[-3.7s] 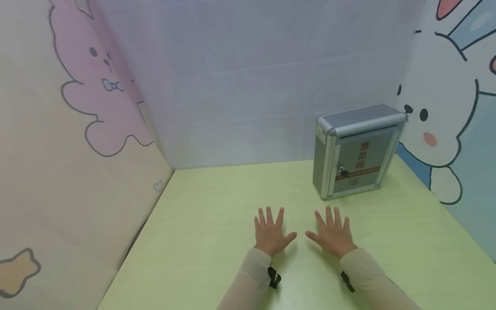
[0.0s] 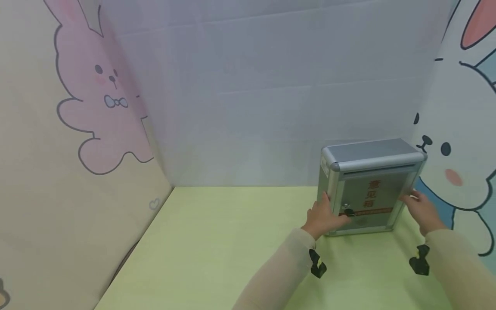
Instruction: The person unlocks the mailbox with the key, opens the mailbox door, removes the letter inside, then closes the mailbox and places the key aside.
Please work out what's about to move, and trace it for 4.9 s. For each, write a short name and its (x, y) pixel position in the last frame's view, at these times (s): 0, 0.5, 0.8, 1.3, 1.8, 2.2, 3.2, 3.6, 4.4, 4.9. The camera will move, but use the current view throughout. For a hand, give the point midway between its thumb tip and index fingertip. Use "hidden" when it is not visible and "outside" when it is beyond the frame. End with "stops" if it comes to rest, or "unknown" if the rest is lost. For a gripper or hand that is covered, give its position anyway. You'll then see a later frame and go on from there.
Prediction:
silver metal mailbox: hidden (365, 191) (362, 195) (358, 199) (353, 203) (348, 207) (332, 214) (320, 216) (306, 219) (306, 219)

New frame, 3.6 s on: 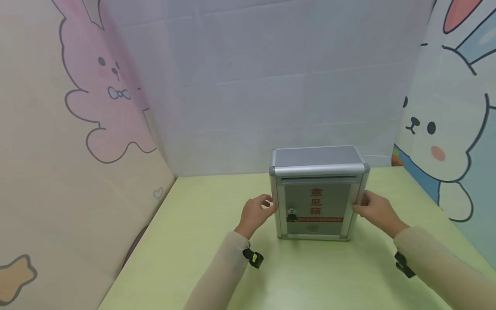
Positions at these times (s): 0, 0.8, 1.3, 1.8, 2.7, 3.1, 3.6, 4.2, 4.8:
silver metal mailbox: (317, 194) (304, 197) stops
small black-headed key: (292, 217) (292, 217) (292, 217) (292, 217) (277, 221) stops
left hand: (274, 204) (261, 210) (262, 210) stops
right hand: (354, 205) (342, 209) (334, 219) (287, 230) (281, 227) (284, 230) (283, 230) (281, 232) (280, 228)

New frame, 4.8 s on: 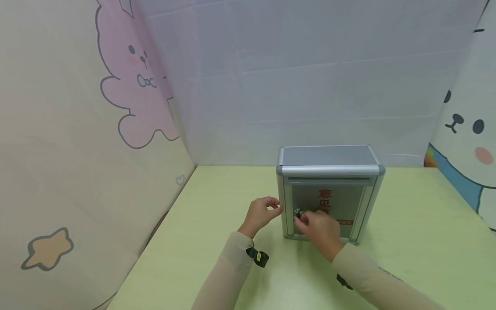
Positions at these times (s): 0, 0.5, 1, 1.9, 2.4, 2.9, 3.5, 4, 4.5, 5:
small black-headed key: (299, 215) (299, 216) (300, 217) (300, 220) (301, 225) (303, 229) (307, 236) (310, 238) (313, 242) (314, 243)
right hand: (298, 222) (298, 223) (299, 225) (300, 228) (302, 233) (303, 237) (309, 242) (312, 247) (316, 250) (319, 250)

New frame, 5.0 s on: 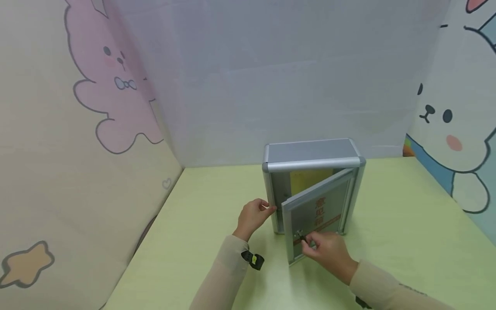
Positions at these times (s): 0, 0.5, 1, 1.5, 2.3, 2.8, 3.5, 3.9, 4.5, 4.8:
stack of yellow and pink envelopes: (306, 181) (306, 181) (306, 182) (305, 184) (298, 193) (296, 193) (291, 194) (286, 199) (280, 209) (277, 213)

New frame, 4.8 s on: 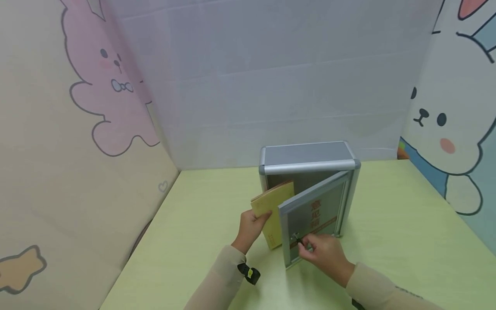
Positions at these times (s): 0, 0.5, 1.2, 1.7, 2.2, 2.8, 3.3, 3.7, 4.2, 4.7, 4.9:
stack of yellow and pink envelopes: (274, 215) (270, 217) (267, 224) (263, 226) (259, 233) (255, 237) (250, 238) (251, 236) (249, 237) stops
left hand: (270, 211) (264, 212) (261, 217) (255, 219) (250, 222) (245, 226) (238, 225) stops

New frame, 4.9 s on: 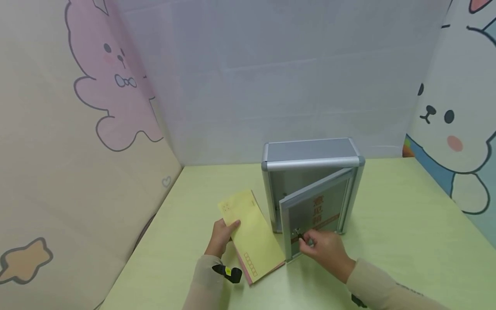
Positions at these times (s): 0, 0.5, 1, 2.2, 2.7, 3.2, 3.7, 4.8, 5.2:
stack of yellow and pink envelopes: (252, 237) (251, 238) (253, 241) (252, 246) (252, 249) (251, 250) (252, 250) stops
left hand: (237, 220) (237, 223) (238, 225) (237, 232) (235, 237) (234, 237) (234, 239) (226, 236) (234, 222)

